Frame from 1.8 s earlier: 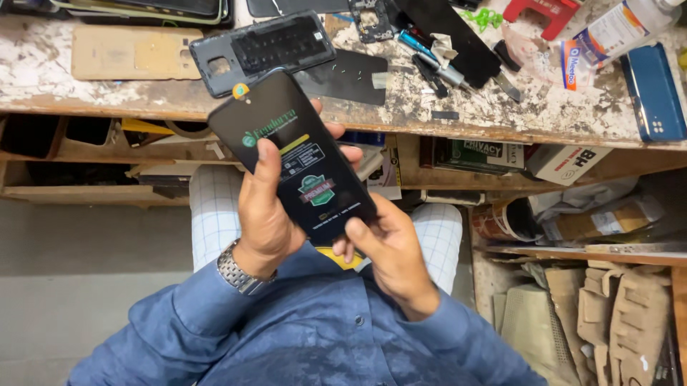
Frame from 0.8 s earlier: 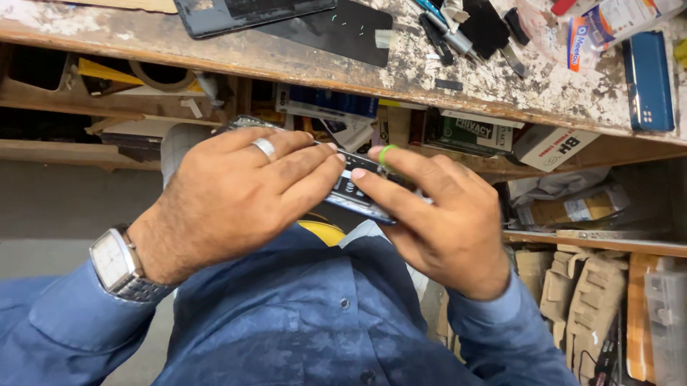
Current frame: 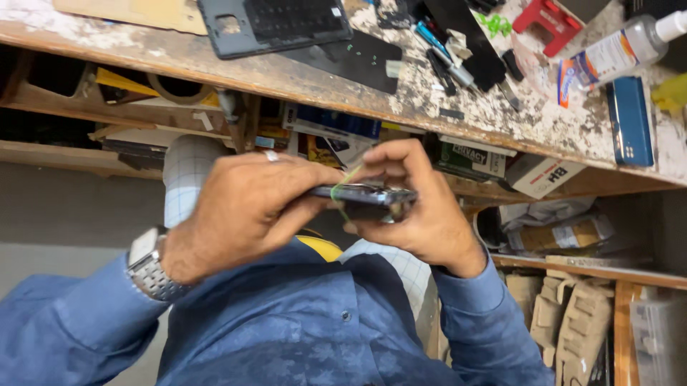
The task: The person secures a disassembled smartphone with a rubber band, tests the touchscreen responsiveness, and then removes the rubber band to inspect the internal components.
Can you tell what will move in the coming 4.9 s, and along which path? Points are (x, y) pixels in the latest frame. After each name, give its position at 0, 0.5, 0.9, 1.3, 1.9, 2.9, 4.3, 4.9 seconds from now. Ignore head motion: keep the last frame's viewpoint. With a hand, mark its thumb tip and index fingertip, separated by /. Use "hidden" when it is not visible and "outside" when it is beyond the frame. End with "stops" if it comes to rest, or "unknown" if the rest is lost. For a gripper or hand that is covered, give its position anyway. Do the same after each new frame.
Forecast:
disassembled smartphone with printed screen film: (343, 197) (290, 106) (321, 158) (312, 122) (322, 108) (269, 142) (306, 141) (277, 128)
green rubber band: (339, 193) (358, 133) (370, 147) (351, 134) (358, 105) (274, 111) (312, 97) (271, 89)
green rubber band: hidden hidden hidden hidden hidden hidden (311, 140) (349, 157)
left hand: (326, 204)/(343, 174) (278, 105)/(299, 102) (300, 169)/(299, 147) (306, 127)/(319, 110) (304, 115)/(327, 95) (261, 121)/(279, 115) (310, 153)/(319, 124) (277, 136)/(210, 61)
right hand: (348, 231)/(369, 155) (511, 216)/(501, 200) (374, 234)/(372, 118) (385, 205)/(415, 184) (542, 232)/(556, 121) (454, 142)/(465, 119) (323, 150)/(333, 143) (341, 194)/(352, 139)

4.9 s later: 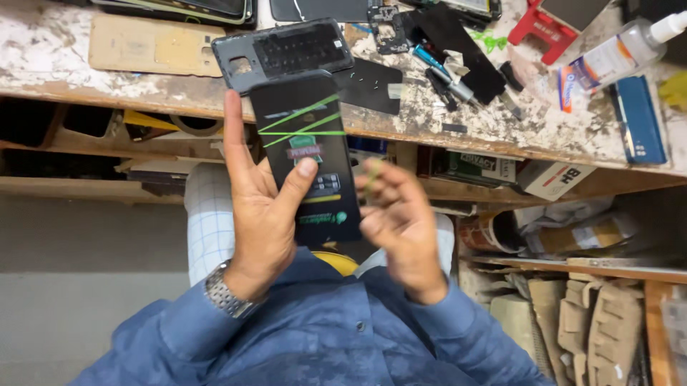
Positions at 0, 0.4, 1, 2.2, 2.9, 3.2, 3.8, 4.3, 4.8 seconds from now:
disassembled smartphone with printed screen film: (306, 159) (322, 177) (317, 241) (283, 156) (317, 170) (304, 189) (322, 172) (361, 176) (376, 168)
green rubber band: (301, 124) (295, 167) (282, 259) (257, 209) (272, 224) (277, 230) (306, 210) (343, 211) (357, 200)
green rubber band: (371, 180) (383, 184) (371, 239) (360, 169) (321, 167) (321, 166) (342, 130) (375, 133) (390, 123)
left hand: (307, 166)/(247, 104) (316, 180)/(318, 141) (333, 227)/(329, 223) (268, 125)/(282, 108) (314, 172)/(314, 152) (303, 164)/(311, 152) (286, 119)/(294, 97) outside outside
right hand: (366, 215)/(373, 164) (370, 205)/(378, 185) (359, 244)/(351, 251) (496, 239)/(472, 248) (319, 236)/(331, 185) (328, 236)/(353, 195) (332, 212)/(329, 172) (362, 216)/(357, 182) (376, 209)/(372, 174)

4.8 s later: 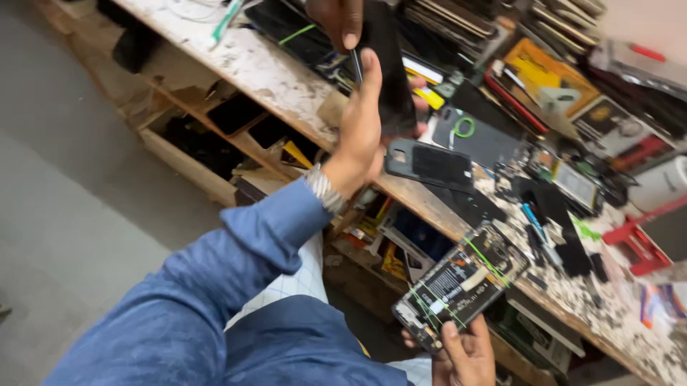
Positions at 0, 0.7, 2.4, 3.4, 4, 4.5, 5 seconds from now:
disassembled smartphone with printed screen film: (459, 289) (456, 269) (484, 258) (557, 80) (543, 89) (558, 85) (565, 77)
green rubber band: (432, 308) (428, 295) hidden (584, 52) (594, 76) (590, 101) (582, 107)
green rubber band: (486, 261) (478, 238) (453, 242) (524, 117) (516, 103) (535, 80) (551, 66)
black smartphone: (383, 73) (138, 95) hidden hidden hidden hidden hidden
left hand: (365, 56)/(410, 70) (99, 78)/(158, 92) (246, 156)/(257, 149) (536, 39)/(590, 90) (573, 30)/(543, 113) (586, 27)/(582, 58) (568, 36)/(568, 43)
right hand: (447, 323)/(452, 293) (446, 308)/(454, 277) (460, 275)/(473, 253) (610, 111)/(605, 86) (539, 121)/(578, 59) (552, 116)/(594, 64) (543, 114)/(601, 53)

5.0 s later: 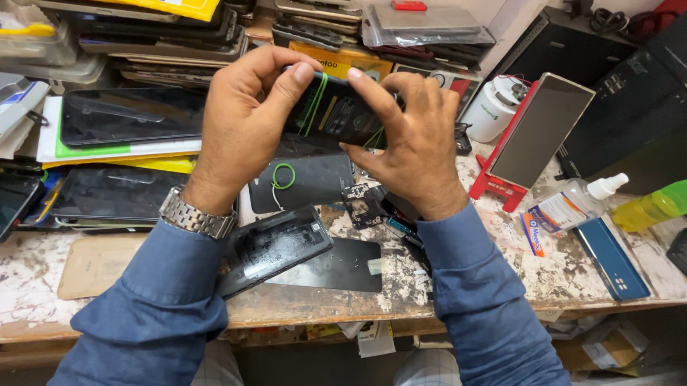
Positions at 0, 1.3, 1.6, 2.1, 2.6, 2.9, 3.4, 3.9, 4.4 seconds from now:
disassembled smartphone with printed screen film: (338, 109) (308, 86) (326, 104) (320, 105) (310, 101) (307, 103) (307, 101) (311, 104) (322, 100)
green rubber band: (376, 135) (311, 142) (323, 151) (318, 151) (315, 141) (311, 142) (314, 139) (311, 146) (320, 146)
green rubber band: (315, 104) (302, 43) (327, 61) (320, 57) (304, 50) (301, 52) (301, 48) (310, 54) (321, 47)
left hand: (307, 68)/(314, 71) (246, 53)/(331, 54) (270, 60)/(347, 66) (261, 53)/(346, 72) (246, 55)/(320, 59) (242, 53)/(321, 63) (242, 49)/(315, 58) (250, 52)/(336, 64) (258, 44)/(347, 62)
right hand: (347, 147)/(354, 73) (323, 142)/(356, 68) (347, 144)/(348, 84) (390, 147)/(361, 90) (312, 202)/(297, 149) (311, 204)/(298, 151) (304, 201)/(293, 146) (341, 163)/(327, 116) (403, 111)/(395, 61)

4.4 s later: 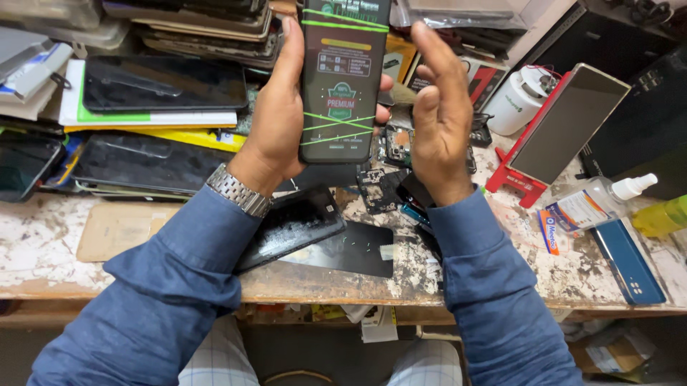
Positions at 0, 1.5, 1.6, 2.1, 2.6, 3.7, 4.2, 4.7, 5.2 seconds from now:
disassembled smartphone with printed screen film: (343, 78) (337, 64) stops
green rubber band: (338, 127) (332, 118) stops
green rubber band: (346, 23) (340, 17) (339, 16) (340, 17) (337, 14) stops
left hand: (282, 15)/(371, 40) (278, 17)/(367, 34) (277, 16)/(366, 33) (276, 18)/(365, 33) (271, 14)/(361, 29) stops
right hand: (428, 93)/(422, 40) (395, 114)/(408, 40) (396, 110)/(409, 38) stops

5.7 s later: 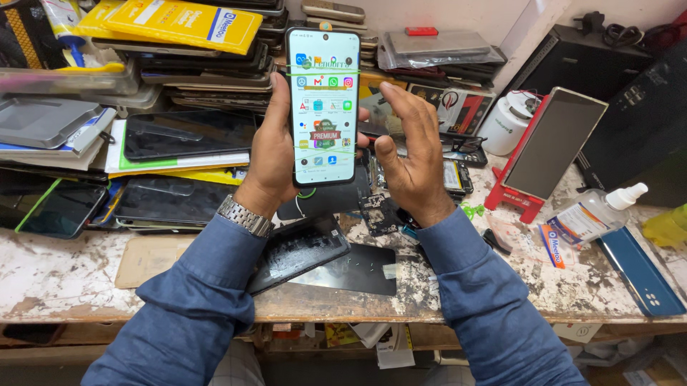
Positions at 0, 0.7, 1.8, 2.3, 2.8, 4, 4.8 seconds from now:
disassembled smartphone with printed screen film: (323, 106) (323, 107) (331, 116) (331, 120) stops
green rubber band: (323, 71) (323, 72) (333, 81) (332, 84) (327, 85) (323, 81) (329, 86)
left hand: (271, 77)/(347, 80) (270, 77)/(347, 80) (281, 87)/(351, 87) (281, 85)/(352, 93) (275, 89)/(347, 90) (270, 82)/(343, 88) (276, 95)/(343, 89)
right hand: (378, 142)/(385, 86) (377, 142)/(385, 88) (374, 152)/(368, 99) (375, 160)/(370, 103) (367, 156)/(372, 105) (356, 166)/(334, 141) (366, 170)/(340, 132)

